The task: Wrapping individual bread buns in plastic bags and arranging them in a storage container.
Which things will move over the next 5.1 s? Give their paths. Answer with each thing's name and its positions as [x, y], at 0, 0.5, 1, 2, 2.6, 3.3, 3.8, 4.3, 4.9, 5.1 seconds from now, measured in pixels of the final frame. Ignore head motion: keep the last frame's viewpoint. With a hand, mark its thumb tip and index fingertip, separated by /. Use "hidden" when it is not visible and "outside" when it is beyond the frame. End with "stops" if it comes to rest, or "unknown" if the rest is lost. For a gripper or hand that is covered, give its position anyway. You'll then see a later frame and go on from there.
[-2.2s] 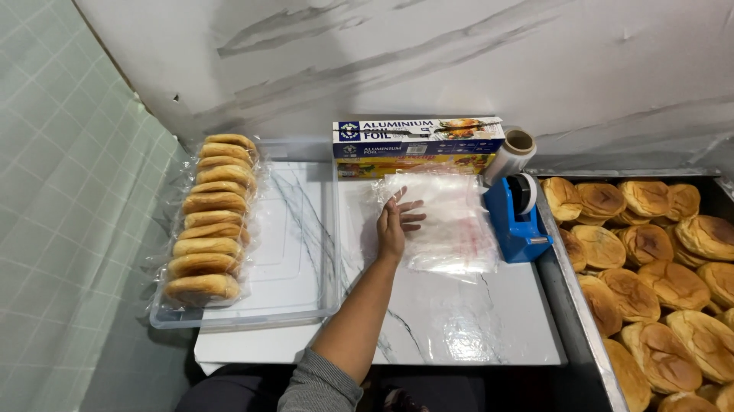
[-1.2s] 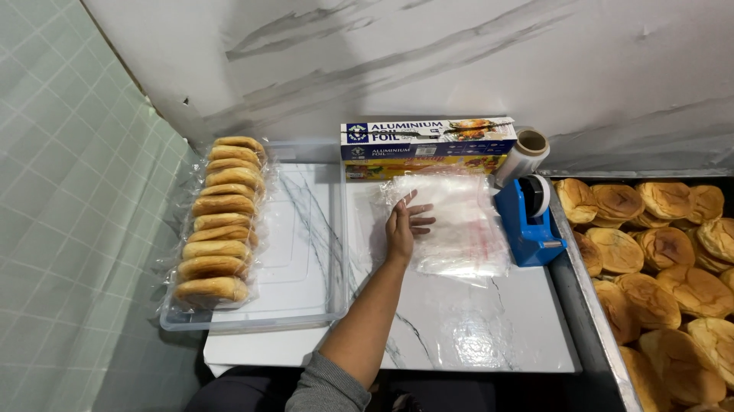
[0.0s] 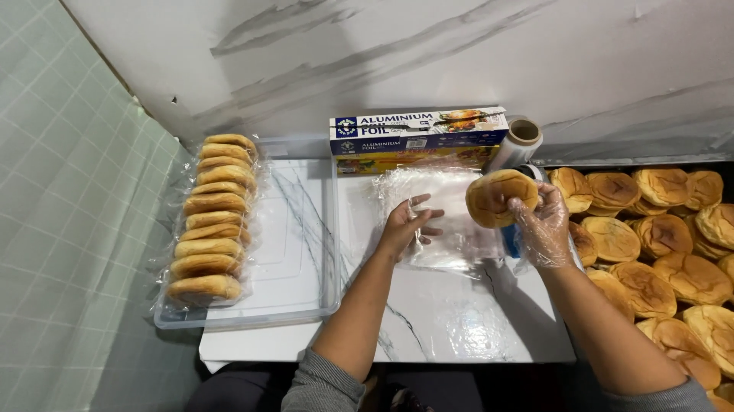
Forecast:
round golden bread bun: [501, 198] [469, 228] [448, 224] [419, 191] [434, 198] [449, 238] [446, 231] [439, 211] [434, 219] [434, 222]
clear plastic bag: [447, 229] [460, 240] [458, 233] [441, 199] [448, 202] [451, 233] [453, 226] [448, 215] [443, 220] [441, 223]
left hand: [428, 211]/[427, 196] [453, 240]/[446, 209] [454, 254]/[443, 211] [430, 213]/[418, 195] [442, 218]/[433, 198] [429, 207]/[438, 204] [425, 202]/[431, 207] [418, 200]/[425, 208] [414, 210]/[408, 221] [412, 216]/[410, 228]
right hand: [512, 199]/[532, 184] [477, 221]/[488, 199] [472, 234]/[472, 217] [481, 215]/[483, 214] [476, 210]/[463, 197] [480, 211]/[468, 209] [487, 210]/[489, 204] [483, 210]/[476, 207] [481, 222]/[487, 207] [480, 234]/[486, 220]

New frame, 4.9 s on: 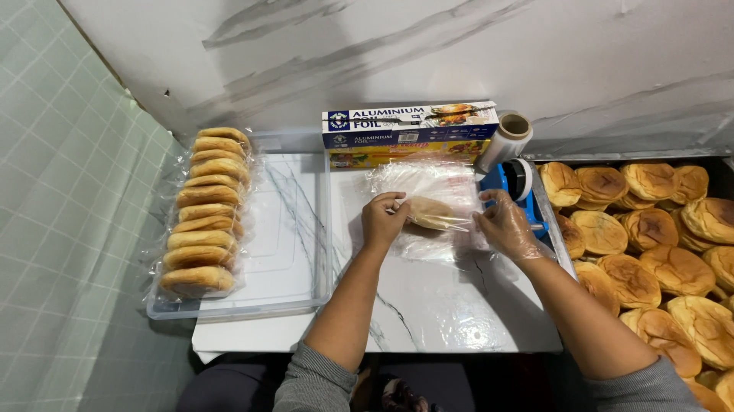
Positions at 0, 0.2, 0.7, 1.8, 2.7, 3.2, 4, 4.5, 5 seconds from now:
round golden bread bun: [429, 213] [429, 216] [428, 212] [420, 207] [405, 198] [402, 190] [194, 285] [195, 291] [197, 292]
clear plastic bag: [437, 214] [436, 217] [430, 214] [422, 207] [406, 195] [401, 184] [196, 286] [195, 292] [197, 294]
left hand: [408, 204]/[403, 215] [407, 210]/[405, 221] [411, 214]/[407, 223] [415, 199]/[414, 198] [401, 193]/[398, 189] [391, 188]/[390, 184] [183, 304]/[200, 276] [194, 308]/[210, 284] [195, 305]/[203, 284]
right hand: [475, 216]/[481, 200] [474, 227]/[480, 214] [432, 227]/[424, 216] [440, 231]/[439, 219] [448, 241]/[446, 233] [445, 243]/[450, 230] [448, 242]/[440, 222] stops

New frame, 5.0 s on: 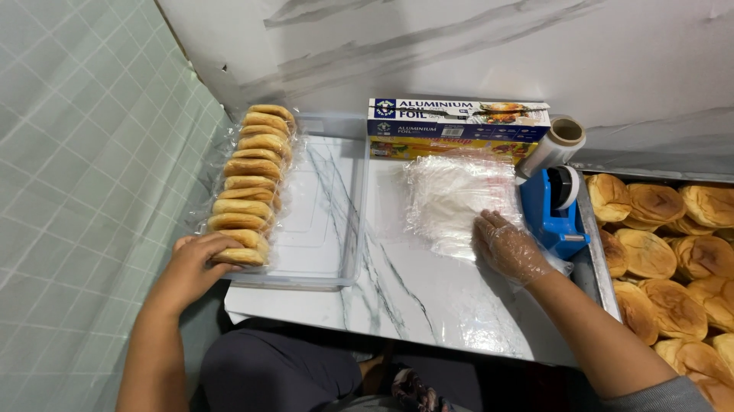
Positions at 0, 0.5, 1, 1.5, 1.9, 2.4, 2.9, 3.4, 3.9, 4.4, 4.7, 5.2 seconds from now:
left hand: [234, 267]/[243, 249] [227, 267]/[227, 248] [218, 262]/[227, 244] [204, 263]/[212, 250] [204, 263]/[179, 233] [214, 270]/[198, 243] [202, 267]/[195, 245] [199, 269]/[192, 253] [201, 262]/[201, 253] [206, 262]/[196, 254] [207, 267]/[183, 226] [259, 260]/[226, 206]

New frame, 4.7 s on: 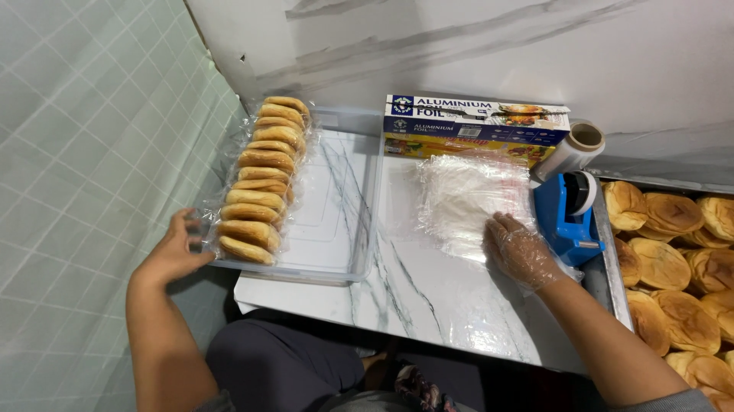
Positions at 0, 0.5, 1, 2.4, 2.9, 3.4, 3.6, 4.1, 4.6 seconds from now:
left hand: [217, 258]/[195, 215] [269, 253]/[239, 197] [274, 185]/[253, 155] [365, 261]/[363, 223] [370, 262]/[362, 226] [466, 244]/[477, 223] [484, 226]/[491, 208] [481, 230]/[484, 216] [476, 216]/[485, 209]
right hand: [491, 243]/[489, 221] [491, 242]/[487, 221] [490, 243]/[487, 221] [491, 244]/[488, 221] [490, 242]/[488, 221] [494, 234]/[490, 224] [497, 233]/[492, 225] [500, 229]/[493, 223] [503, 217]/[503, 212]

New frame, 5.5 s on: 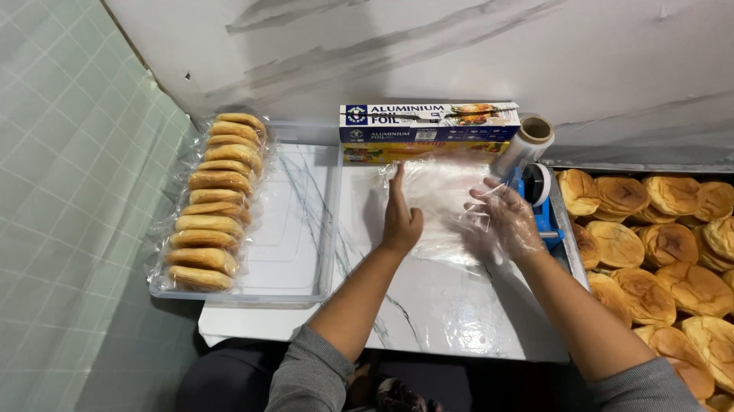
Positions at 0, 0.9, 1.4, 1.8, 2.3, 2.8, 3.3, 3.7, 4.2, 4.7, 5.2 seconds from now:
clear plastic bag: [447, 212] [450, 225] [450, 225] [447, 225] [449, 219] [454, 216] [461, 211] [461, 214] [469, 229] [477, 236] [473, 234]
left hand: [412, 207]/[403, 170] [438, 211]/[433, 201] [435, 208]/[426, 213] [436, 207]/[431, 201] [428, 205]/[419, 192] [422, 196]/[420, 191] [442, 219]/[439, 200] [438, 220]/[441, 192] [443, 240]/[449, 206] [450, 252]/[456, 210] [441, 210]/[445, 188]
right hand: [488, 202]/[486, 181] [464, 211]/[471, 210] [469, 210]/[476, 202] [466, 214]/[459, 205] [492, 198]/[469, 188] [528, 185]/[482, 176] [484, 217]/[459, 196] [501, 206]/[477, 178] [488, 215]/[465, 188] [485, 212]/[461, 189] [480, 218]/[464, 186]

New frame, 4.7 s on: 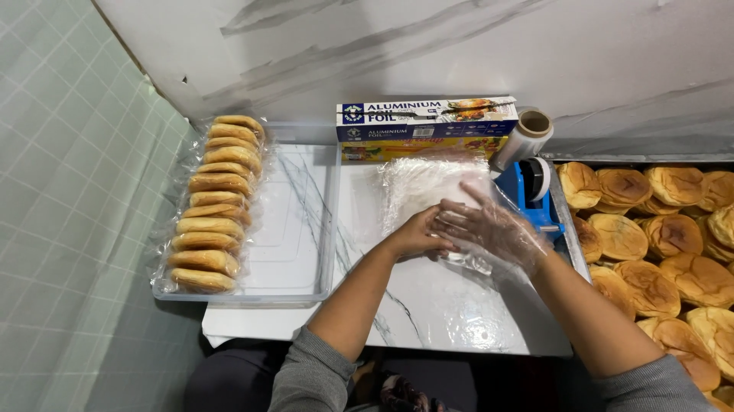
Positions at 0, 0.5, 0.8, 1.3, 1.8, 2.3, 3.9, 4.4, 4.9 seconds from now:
clear plastic bag: [477, 231] [473, 229] [476, 243] [474, 244] [466, 229] [463, 232] [456, 211] stops
left hand: [451, 248]/[455, 206] [441, 206]/[444, 183] [443, 212]/[450, 194] [439, 205]/[448, 197] [432, 203]/[434, 180] [439, 213]/[440, 180] [399, 186]/[408, 172] stops
right hand: [484, 207]/[460, 184] [480, 213]/[464, 181] [457, 234]/[448, 193] [455, 234]/[440, 200] [466, 223]/[457, 174] [446, 229]/[431, 198] unknown

